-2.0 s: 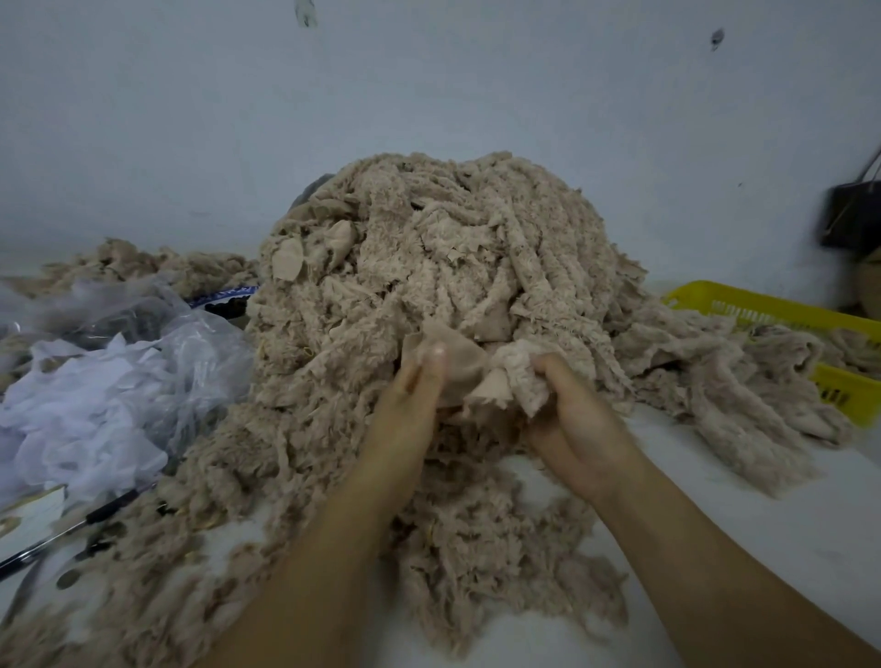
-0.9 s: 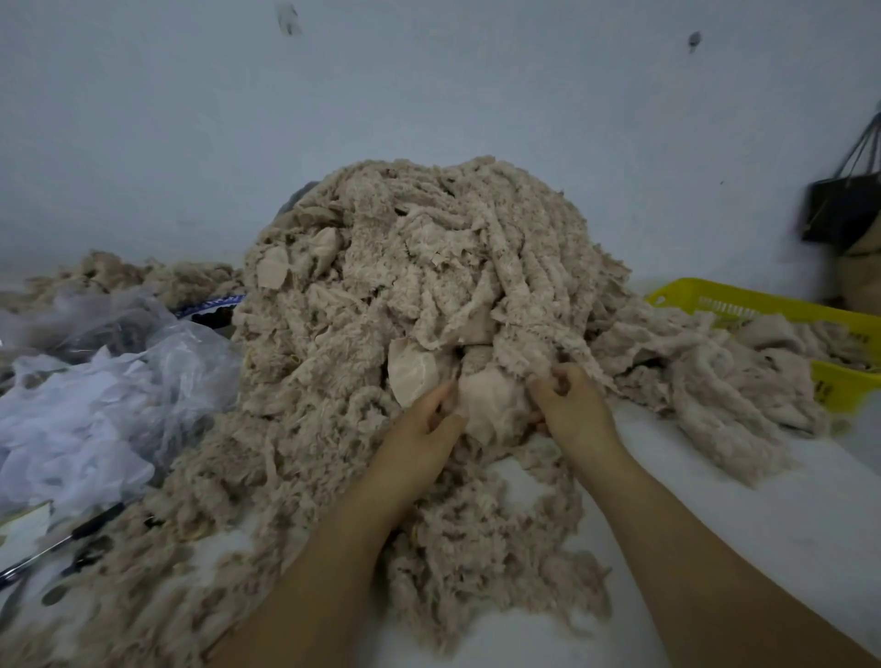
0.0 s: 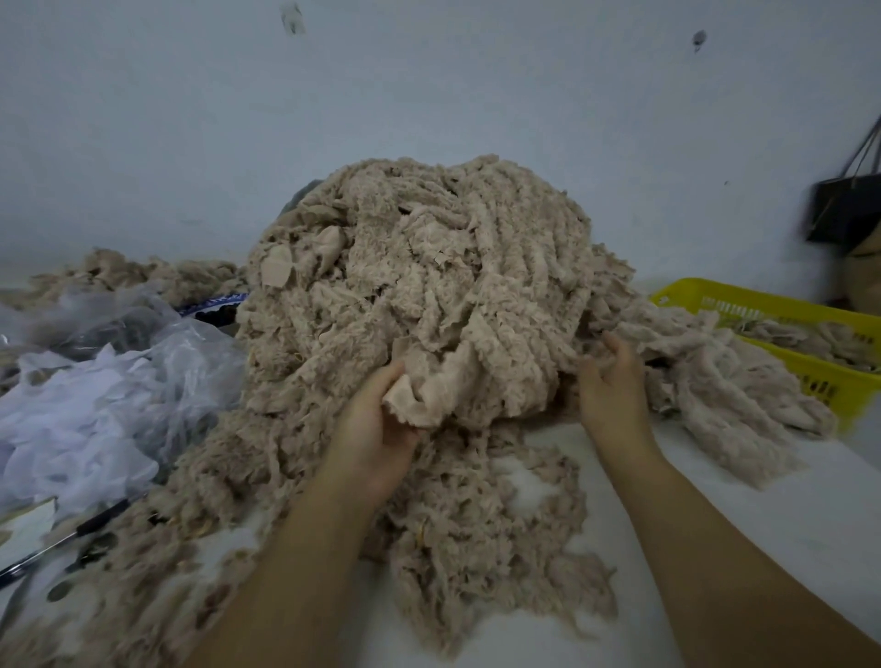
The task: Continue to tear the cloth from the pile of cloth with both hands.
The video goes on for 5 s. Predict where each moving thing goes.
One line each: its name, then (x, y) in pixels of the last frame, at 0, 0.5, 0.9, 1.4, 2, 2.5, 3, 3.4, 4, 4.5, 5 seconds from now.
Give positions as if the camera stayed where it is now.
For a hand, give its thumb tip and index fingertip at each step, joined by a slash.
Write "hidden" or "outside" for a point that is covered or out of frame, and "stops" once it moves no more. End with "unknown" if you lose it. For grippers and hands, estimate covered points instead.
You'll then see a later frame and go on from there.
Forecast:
beige plush cloth piece: (438, 386) (457, 392) (452, 413) (476, 408) (430, 388) (423, 378) (444, 398) (410, 383) (465, 396) (492, 378) (671, 322)
long beige plush cloth sheet: (512, 324) (523, 317) (516, 325) (527, 326) (526, 327) (525, 327) (526, 330) (527, 332) (530, 315) (530, 315) (520, 331)
left hand: (408, 361)/(434, 361) (420, 341)/(469, 375) (471, 405)/(471, 420) (475, 403)/(503, 416) (399, 359)/(449, 363) (391, 355)/(425, 351) (424, 347)/(467, 365) (405, 364)/(431, 366) (448, 354)/(464, 360) (437, 352)/(468, 356) (453, 376)/(480, 378)
right hand: (587, 348)/(599, 329) (436, 419)/(452, 437) (402, 462)/(439, 496) (469, 380)/(444, 384) (461, 376)/(467, 347) (469, 373)/(456, 385) (478, 358)/(471, 392) (443, 390)/(435, 414) (484, 363)/(459, 360) (490, 370)/(474, 378) (531, 364)/(538, 383)

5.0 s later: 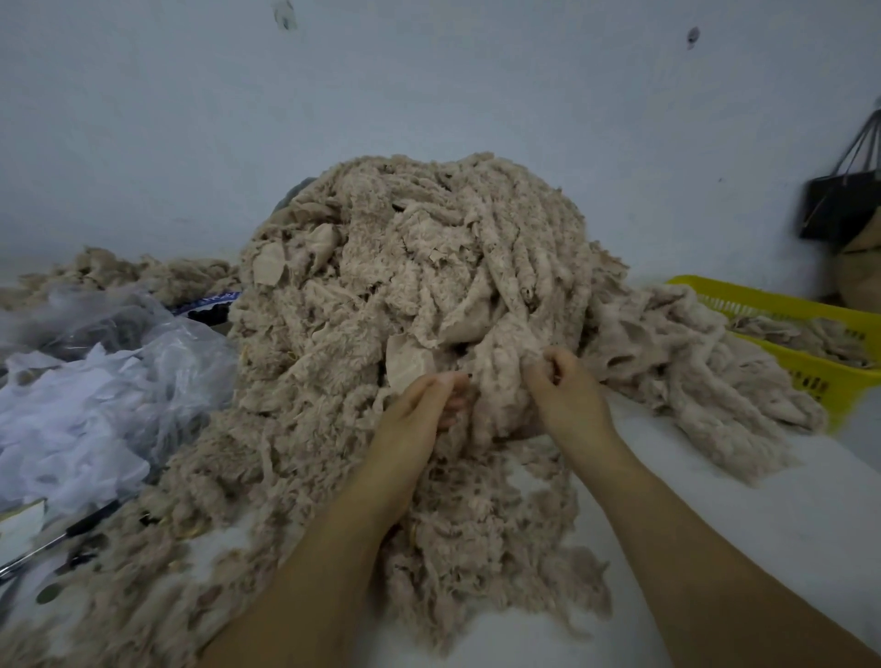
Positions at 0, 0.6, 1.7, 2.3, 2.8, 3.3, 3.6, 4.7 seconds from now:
long beige plush cloth sheet: (512, 328) (472, 310) (475, 301) (468, 310) stops
left hand: (446, 373)/(473, 375) (416, 362)/(457, 359) (413, 353)/(439, 359) (362, 365)/(368, 364) (412, 357)/(437, 355) (443, 364)/(454, 375) (418, 351)/(457, 363) (475, 394)/(478, 411)
right hand: (524, 360)/(531, 380) (436, 384)/(456, 431) (383, 439)/(439, 486) (522, 343)/(549, 330) (441, 385)/(442, 416) (467, 368)/(480, 415) (501, 340)/(466, 363) (478, 349)/(444, 370)

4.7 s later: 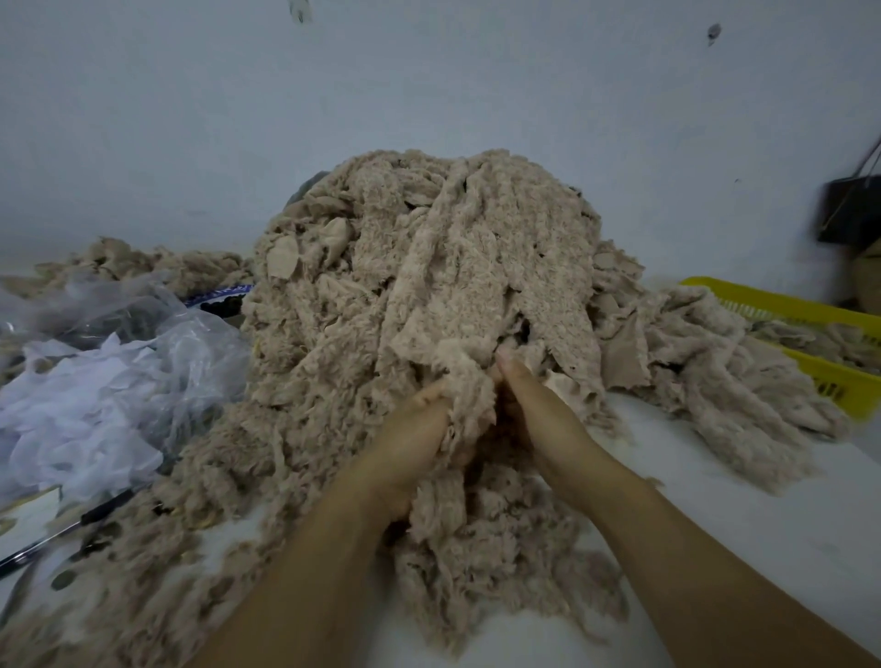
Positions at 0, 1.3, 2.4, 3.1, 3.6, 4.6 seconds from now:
long beige plush cloth sheet: (485, 310) (490, 307) (502, 314) (499, 316) (500, 310) (502, 305)
left hand: (491, 393)/(495, 411) (473, 365)/(485, 382) (517, 402)/(535, 397) (500, 411)/(526, 392) (448, 369)/(455, 362) (425, 353)/(440, 345)
right hand: (496, 348)/(457, 368) (452, 387)/(450, 399) (517, 354)/(485, 371) (492, 367)/(465, 367) (469, 351)/(450, 384) (490, 347)/(472, 339)

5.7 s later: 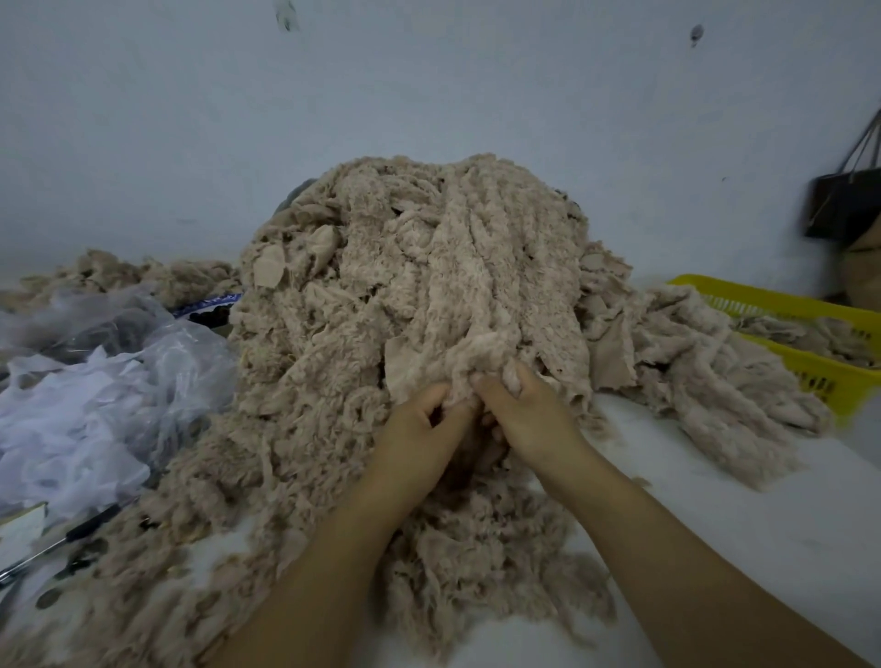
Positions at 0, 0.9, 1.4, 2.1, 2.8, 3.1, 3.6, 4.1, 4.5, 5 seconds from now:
left hand: (472, 390)/(472, 412) (395, 376)/(408, 374) (431, 357)/(445, 367) (493, 396)/(505, 421) (483, 413)/(496, 397) (498, 389)/(481, 425) (438, 348)/(489, 376) (475, 381)/(469, 385) (447, 365)/(469, 382) (482, 378)/(478, 417)
right hand: (471, 369)/(469, 384) (520, 353)/(520, 375) (483, 355)/(482, 380) (478, 368)/(461, 398) (521, 339)/(495, 412) (513, 347)/(470, 411) (542, 345)/(513, 374) (470, 373)/(464, 383) (475, 384)/(465, 405) (478, 361)/(461, 377)

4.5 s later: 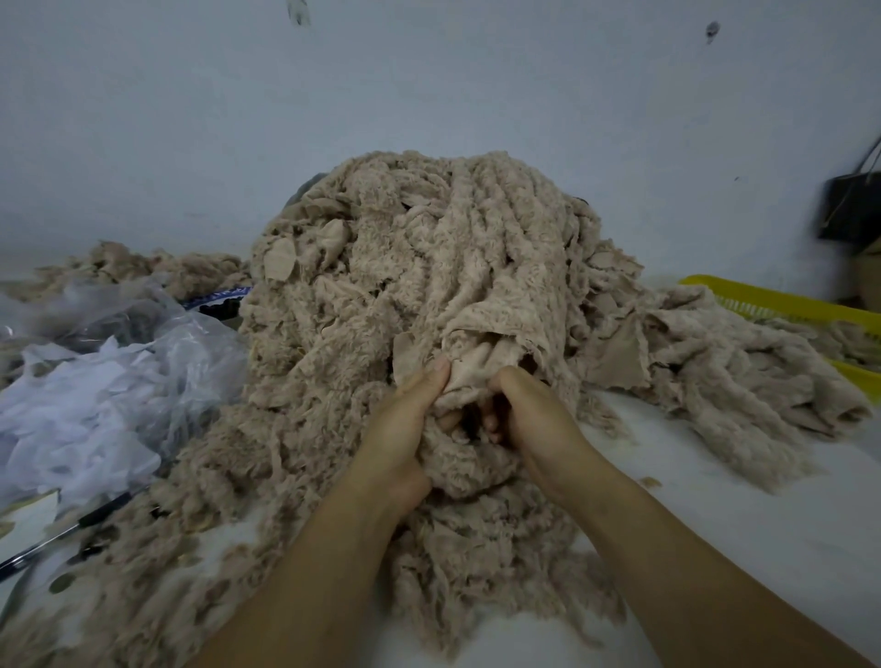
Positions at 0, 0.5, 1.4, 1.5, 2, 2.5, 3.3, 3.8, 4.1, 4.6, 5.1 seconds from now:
long beige plush cloth sheet: (502, 314) (504, 316) (498, 321) (495, 324) (496, 325) (502, 322) (491, 326) stops
left hand: (459, 361)/(480, 378) (494, 375)/(489, 414) (377, 361)/(388, 366) (365, 362)/(354, 380) (307, 372)/(320, 348) (465, 401)/(494, 389) (404, 362)/(438, 358) (440, 367)/(460, 370) (422, 364)/(445, 364) (390, 359)/(414, 366) (432, 358)/(458, 369)
right hand: (486, 381)/(475, 402) (489, 358)/(471, 373) (542, 342)/(512, 357) (555, 343)/(509, 362) (624, 326)/(595, 317) (525, 328)/(499, 354) (427, 407)/(427, 388) (464, 392)/(460, 412) (461, 391)/(471, 419) (506, 349)/(492, 375) (469, 367)/(470, 398)

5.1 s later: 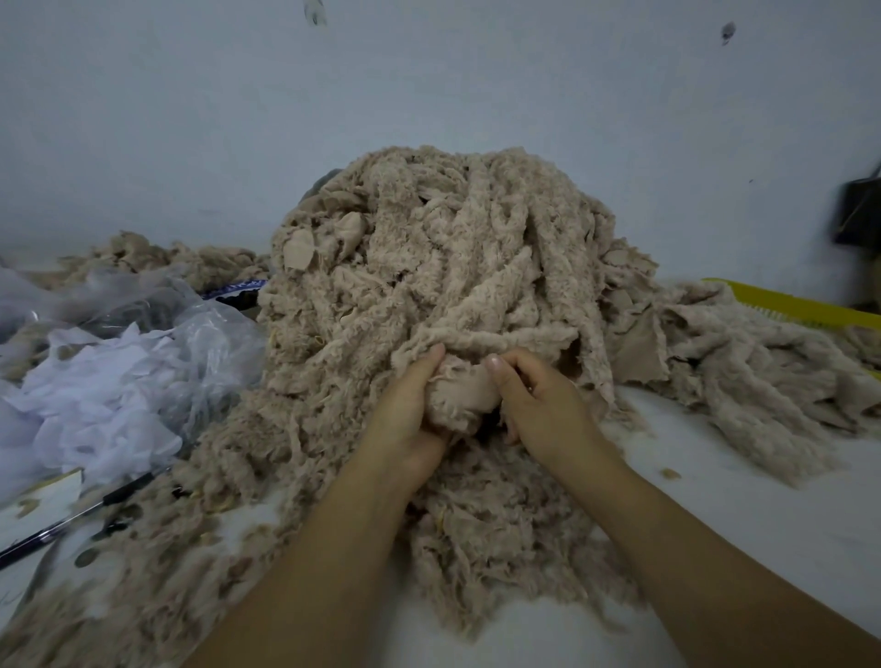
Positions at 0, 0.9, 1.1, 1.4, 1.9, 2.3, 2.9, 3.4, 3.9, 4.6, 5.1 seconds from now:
left hand: (452, 345)/(476, 358) (430, 333)/(487, 349) (464, 337)/(491, 363) (495, 346)/(514, 349) (493, 375)/(518, 376) (482, 358)/(502, 374) (347, 346)/(380, 350) (390, 318)/(420, 336) (506, 366)/(501, 419) (446, 348)/(459, 365) (487, 404)/(524, 385)
right hand: (490, 355)/(489, 387) (535, 329)/(517, 367) (462, 371)/(477, 386) (521, 343)/(496, 364) (524, 335)/(520, 398) (483, 355)/(487, 407) (538, 347)/(544, 386) (473, 376)/(472, 424) (482, 362)/(474, 394) (561, 321)/(513, 400) (530, 327)/(477, 374)

